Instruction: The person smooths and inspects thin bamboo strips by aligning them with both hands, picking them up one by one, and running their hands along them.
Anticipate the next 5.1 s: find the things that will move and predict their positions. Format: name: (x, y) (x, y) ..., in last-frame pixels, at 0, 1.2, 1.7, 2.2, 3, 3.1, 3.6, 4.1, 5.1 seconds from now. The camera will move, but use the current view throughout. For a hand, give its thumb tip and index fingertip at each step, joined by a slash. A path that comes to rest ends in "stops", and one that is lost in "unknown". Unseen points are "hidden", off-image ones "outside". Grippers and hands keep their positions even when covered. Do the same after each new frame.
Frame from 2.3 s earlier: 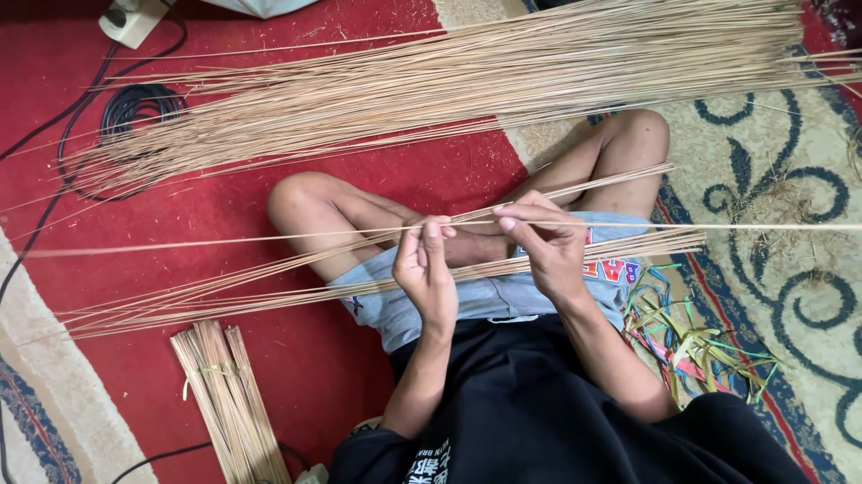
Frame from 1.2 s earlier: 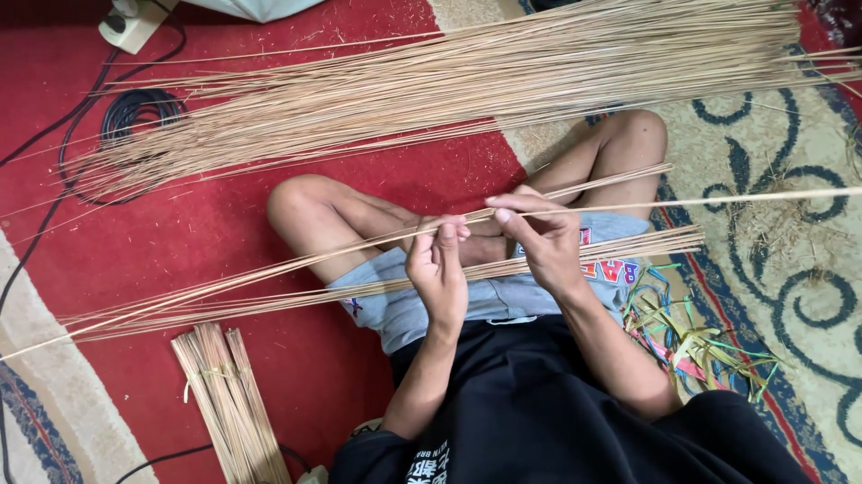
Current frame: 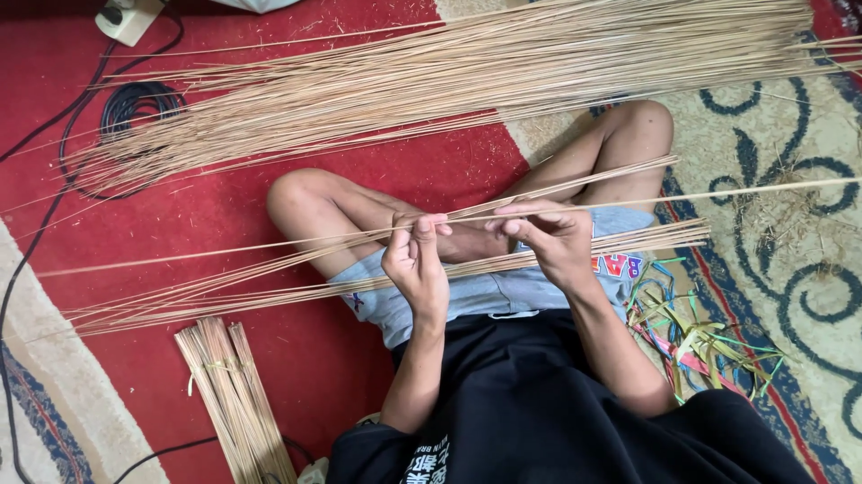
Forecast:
long thin bamboo strip: (444, 221) (386, 236) (386, 246) (418, 237) (412, 248) (415, 241) (425, 260) (424, 242) (430, 238)
left hand: (426, 213)/(449, 217) (435, 214)/(459, 213) (449, 223)/(480, 222) (440, 222)/(465, 227) (453, 226)/(478, 229) (445, 224)/(470, 227) (475, 236)/(495, 237) (444, 231)/(469, 231) (446, 230)/(471, 230)
right hand: (502, 225)/(496, 214) (520, 207)/(515, 204) (524, 215)/(520, 204) (492, 236)/(497, 220) (541, 197)/(509, 218) (519, 217)/(499, 213) (549, 192)/(520, 226) (514, 227)/(513, 211) (524, 215)/(519, 210)

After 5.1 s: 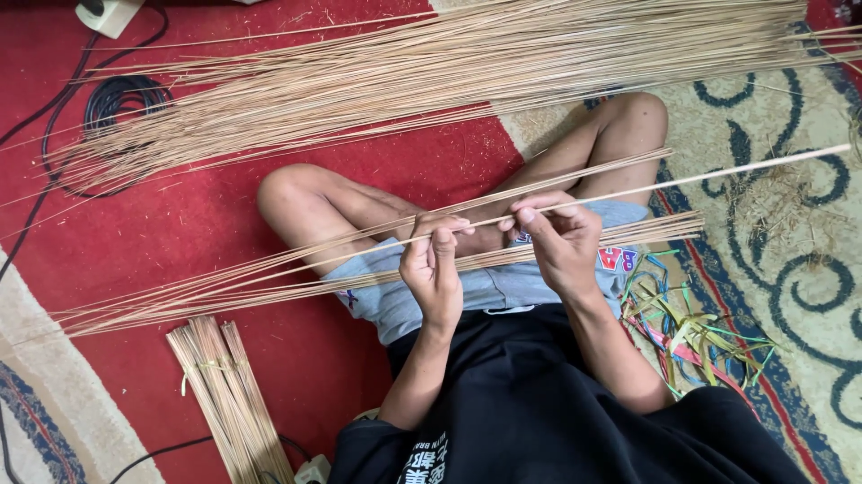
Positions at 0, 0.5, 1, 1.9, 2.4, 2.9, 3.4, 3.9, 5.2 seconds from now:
long thin bamboo strip: (428, 235) (402, 238) (390, 244) (403, 250) (411, 237) (407, 231) (402, 237) (386, 242) (372, 230)
left hand: (444, 227)/(470, 228) (485, 227)/(478, 221) (466, 220)/(476, 217) (478, 222)/(478, 226) (475, 221)/(480, 227) (466, 220)/(460, 204) (489, 221)/(484, 218) (447, 221)/(453, 223) (432, 213)/(455, 209)
right hand: (523, 212)/(518, 207) (516, 215)/(509, 211) (519, 209)/(511, 208) (508, 218)/(516, 215) (522, 215)/(513, 207) (530, 205)/(523, 211) (522, 207)/(516, 214) (524, 203)/(518, 210) (536, 192)/(530, 177)

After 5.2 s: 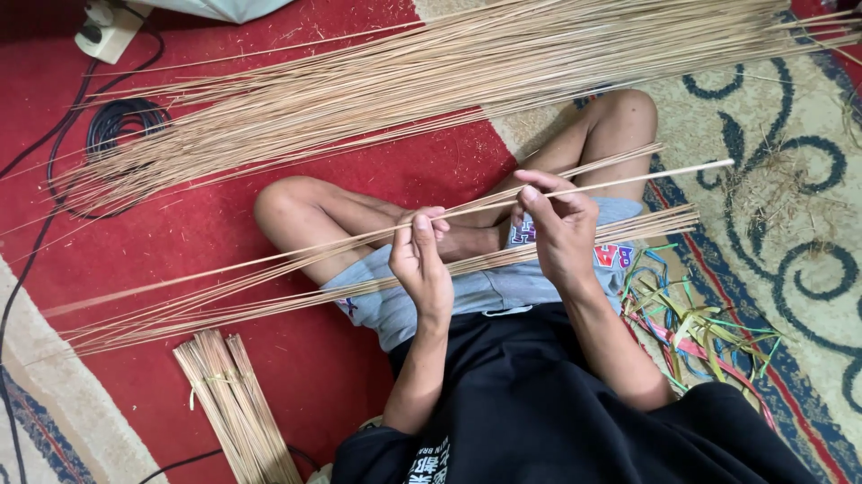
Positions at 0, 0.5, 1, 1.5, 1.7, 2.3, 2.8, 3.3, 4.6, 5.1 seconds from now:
long thin bamboo strip: (364, 235) (344, 245) (337, 229) (334, 245) (321, 247) (292, 253) (285, 248) (285, 242) (287, 262) (291, 262)
left hand: (422, 216)/(445, 210) (451, 216)/(473, 212) (430, 213)/(458, 217) (452, 214)/(474, 214) (451, 213)/(475, 213) (452, 214)/(479, 216) (427, 216)/(455, 218) (419, 216)/(445, 216) (419, 215)/(444, 211) (431, 217)/(461, 217)
right hand: (525, 191)/(519, 176) (523, 198)/(514, 196) (518, 216)/(511, 209) (536, 201)/(524, 202) (533, 200)/(524, 190) (537, 199)/(528, 215) (537, 203)/(521, 214) (510, 221)/(510, 208) (508, 215)/(501, 248) (535, 195)/(536, 195)

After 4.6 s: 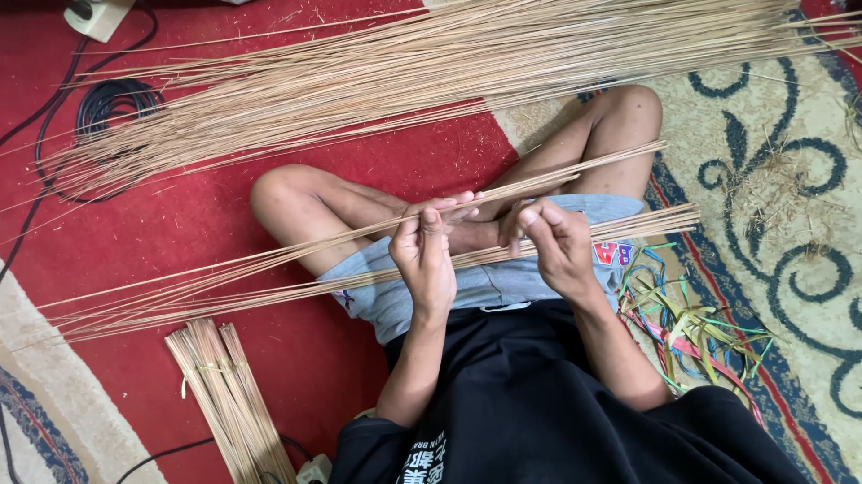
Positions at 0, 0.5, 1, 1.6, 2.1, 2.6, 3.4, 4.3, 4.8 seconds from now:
left hand: (425, 207)/(451, 204) (439, 210)/(468, 211) (443, 212)/(473, 213) (450, 206)/(456, 200) (454, 207)/(458, 203) (435, 204)/(459, 201) (455, 204)/(475, 201) (447, 204)/(468, 208) (450, 210)/(470, 211)
right hand: (516, 209)/(507, 243) (543, 190)/(544, 190) (533, 192)/(540, 178) (535, 192)/(525, 191) (527, 200)/(520, 187) (520, 201)/(510, 182) (504, 204)/(497, 214) (519, 206)/(515, 201) (521, 196)/(513, 208)

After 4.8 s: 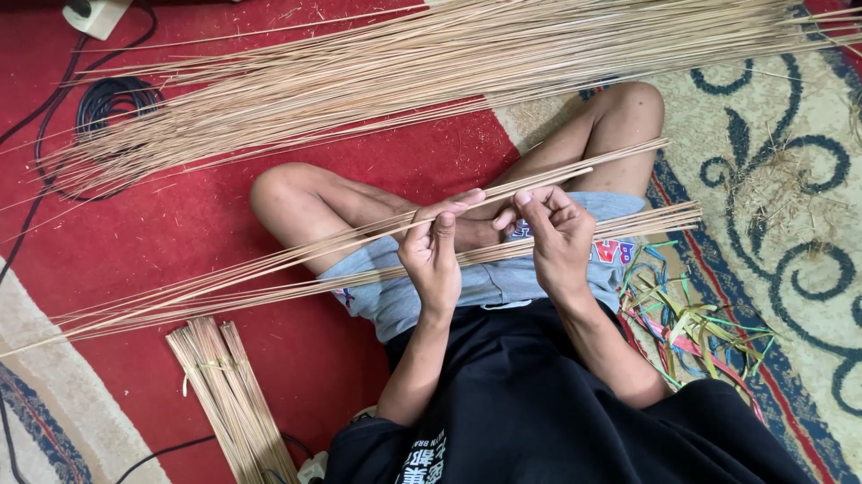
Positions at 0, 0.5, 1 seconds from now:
long thin bamboo strip: (296, 257) (294, 238) (293, 240)
left hand: (448, 207)/(468, 208) (427, 203)/(451, 204) (457, 203)/(469, 205)
right hand: (520, 193)/(512, 205) (544, 194)/(520, 203) (531, 196)/(518, 194)

